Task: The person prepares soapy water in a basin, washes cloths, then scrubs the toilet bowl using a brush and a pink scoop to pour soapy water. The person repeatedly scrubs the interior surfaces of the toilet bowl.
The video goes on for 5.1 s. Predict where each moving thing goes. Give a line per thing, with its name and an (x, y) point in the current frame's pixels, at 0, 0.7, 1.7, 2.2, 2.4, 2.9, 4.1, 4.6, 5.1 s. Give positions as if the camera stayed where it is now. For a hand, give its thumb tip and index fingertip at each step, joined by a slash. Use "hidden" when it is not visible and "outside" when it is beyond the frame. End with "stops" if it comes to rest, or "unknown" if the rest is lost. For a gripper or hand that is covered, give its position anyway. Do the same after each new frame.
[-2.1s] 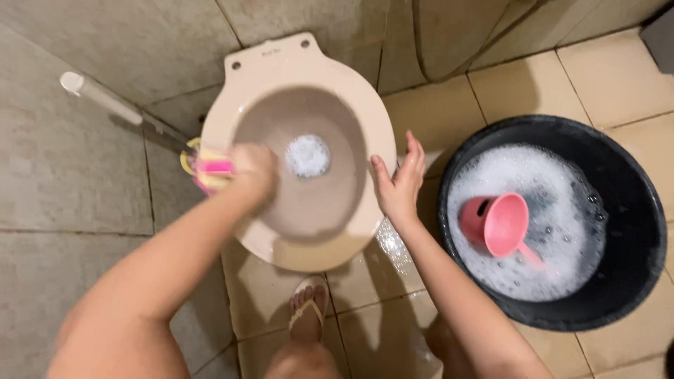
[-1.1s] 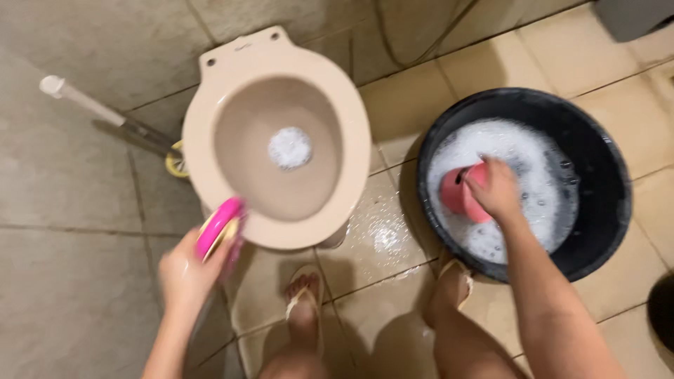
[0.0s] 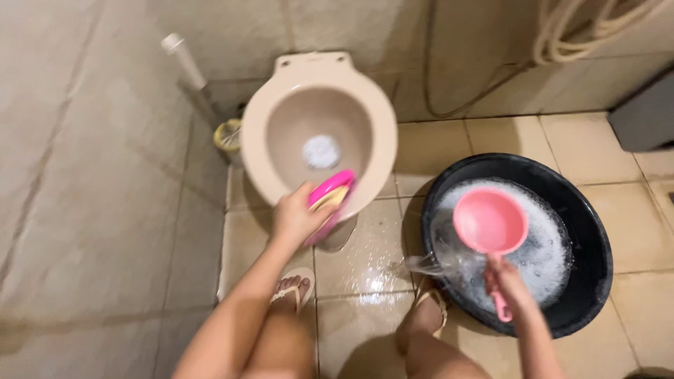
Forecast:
pink and yellow hand scrub brush: (331, 200) (253, 126) (351, 130) (247, 147) (235, 169) (243, 200) stops
pink plastic water scoop: (491, 224) (293, 94) (495, 180) (498, 206) (485, 230) (502, 184) (355, 1) (507, 163) (497, 237)
long-handled white toilet brush: (201, 88) (201, 88) (201, 88) (201, 88) (201, 88) (210, 67) (299, 34) (304, 112) (297, 124)
left hand: (339, 206)/(317, 193) (303, 115)/(305, 117) (366, 137)/(355, 134) (264, 161)/(256, 147) (247, 177)/(241, 174) (224, 41)/(214, 37) (308, 41)/(304, 54) (319, 130)/(312, 130) (314, 162)/(316, 161)
right hand: (490, 254)/(484, 263) (354, 146)/(370, 137) (488, 226)/(491, 231) (490, 231)/(492, 243) (484, 242)/(486, 251) (523, 220)/(508, 219) (408, 113)/(405, 87) (501, 216)/(514, 205) (487, 257)/(506, 256)

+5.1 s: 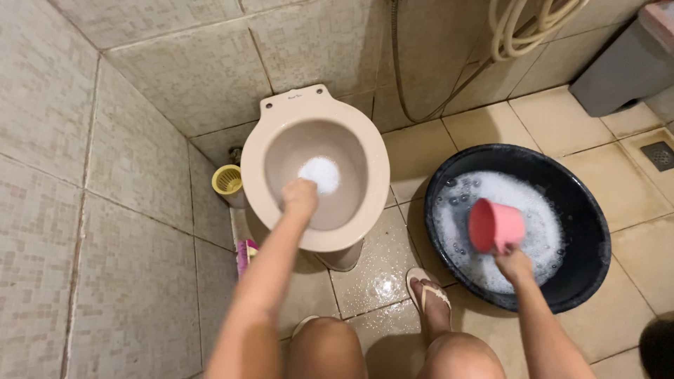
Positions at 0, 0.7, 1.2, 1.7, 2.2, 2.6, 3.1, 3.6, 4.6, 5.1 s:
pink plastic water scoop: (496, 226) (475, 186) stops
long-handled white toilet brush: (294, 174) (288, 190) (322, 178) (321, 187) (303, 173) (320, 187) (291, 188) (310, 189) (322, 194) (290, 177)
left hand: (308, 192)/(310, 190) (269, 203)/(264, 195) (326, 184)/(326, 185) (323, 212)/(323, 202) (282, 193)/(282, 186) (325, 209)/(326, 209) (280, 199)/(270, 196) (307, 195)/(311, 199) (332, 191)/(331, 189) (279, 175)/(276, 175)
right hand: (489, 240)/(505, 234) (377, 182)/(396, 168) (375, 181)/(392, 167) (372, 182)/(387, 169) (373, 179)/(390, 166) (376, 179)/(393, 166) (377, 182)/(394, 169) (374, 182)/(389, 169) stops

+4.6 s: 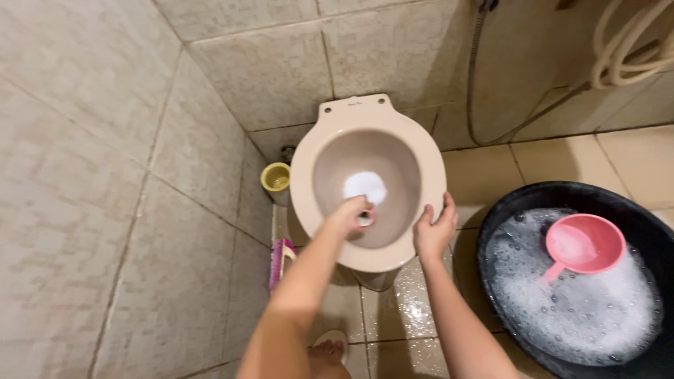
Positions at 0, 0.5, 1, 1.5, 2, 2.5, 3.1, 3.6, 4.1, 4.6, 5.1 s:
long-handled white toilet brush: (364, 212) (335, 189) (360, 200) (328, 195) (350, 202) (349, 200) (327, 217) (330, 204) (333, 194) (333, 206) (358, 209)
left hand: (375, 210)/(374, 208) (322, 184)/(320, 184) (364, 193)/(363, 192) (320, 209)/(304, 204) (336, 216)/(334, 217) (331, 210)/(333, 208) (306, 228)/(305, 224) (350, 222)/(351, 218) (318, 211)/(318, 200) (326, 218)/(325, 219) (361, 206)/(358, 210)

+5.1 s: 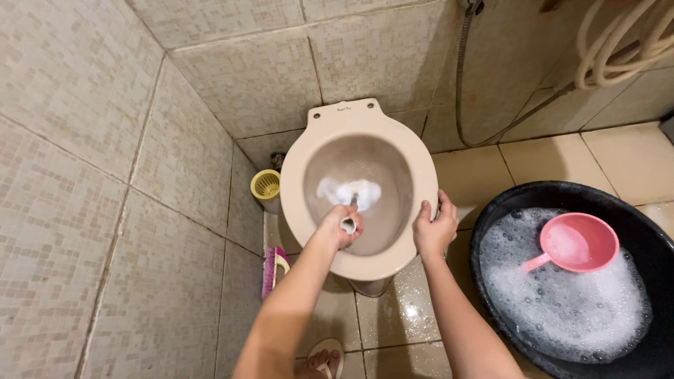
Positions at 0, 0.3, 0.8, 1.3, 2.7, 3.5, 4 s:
long-handled white toilet brush: (352, 208) (316, 190) (345, 192) (328, 186) (346, 205) (356, 212) (383, 176)
left hand: (355, 205)/(353, 209) (300, 192)/(298, 199) (335, 181)/(333, 182) (311, 188)/(310, 192) (334, 222)/(340, 217) (362, 217)/(359, 218) (320, 152)/(327, 148)
right hand: (426, 203)/(440, 192) (427, 202)/(441, 191) (428, 200)/(443, 190) (430, 201)/(444, 191) (429, 200)/(442, 189) (424, 201)/(441, 183) (384, 155)/(386, 175)

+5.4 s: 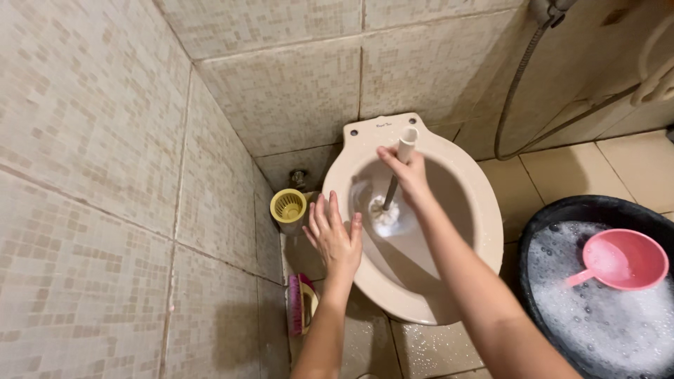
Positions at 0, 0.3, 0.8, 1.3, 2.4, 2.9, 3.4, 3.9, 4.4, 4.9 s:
long-handled white toilet brush: (396, 177) (412, 173) (418, 186) (430, 192) (407, 198) (404, 199) (406, 205) (404, 203) (400, 190) (398, 194)
right hand: (382, 152)/(385, 157) (427, 119)/(431, 139) (437, 145)/(441, 167) (470, 163)/(464, 179) (405, 171)/(411, 183) (395, 171)/(409, 190) (407, 177)/(417, 195) (414, 172)/(416, 191) (398, 154)/(403, 173) (385, 155)/(395, 170)

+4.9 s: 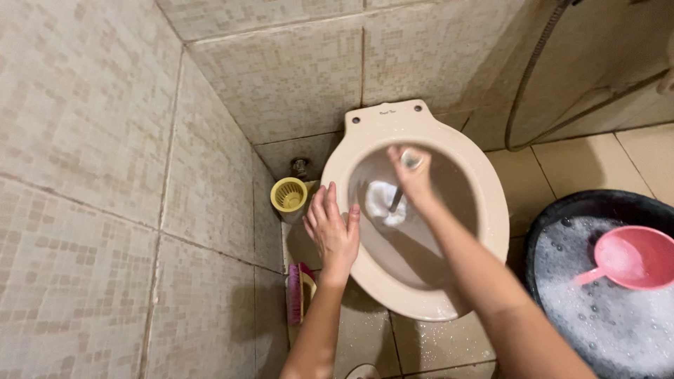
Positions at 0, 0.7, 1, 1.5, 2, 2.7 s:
long-handled white toilet brush: (401, 187) (435, 187) (396, 185) (428, 190) (400, 190) (444, 190)
left hand: (357, 205)/(331, 182) (356, 203)/(330, 182) (355, 204)/(330, 183) (350, 203)/(324, 184) (349, 203)/(324, 184) (343, 200)/(321, 185)
right hand: (390, 146)/(399, 162) (462, 149)/(462, 161) (383, 152)/(392, 164) (462, 151)/(453, 171) (391, 152)/(400, 168) (500, 160)/(487, 176)

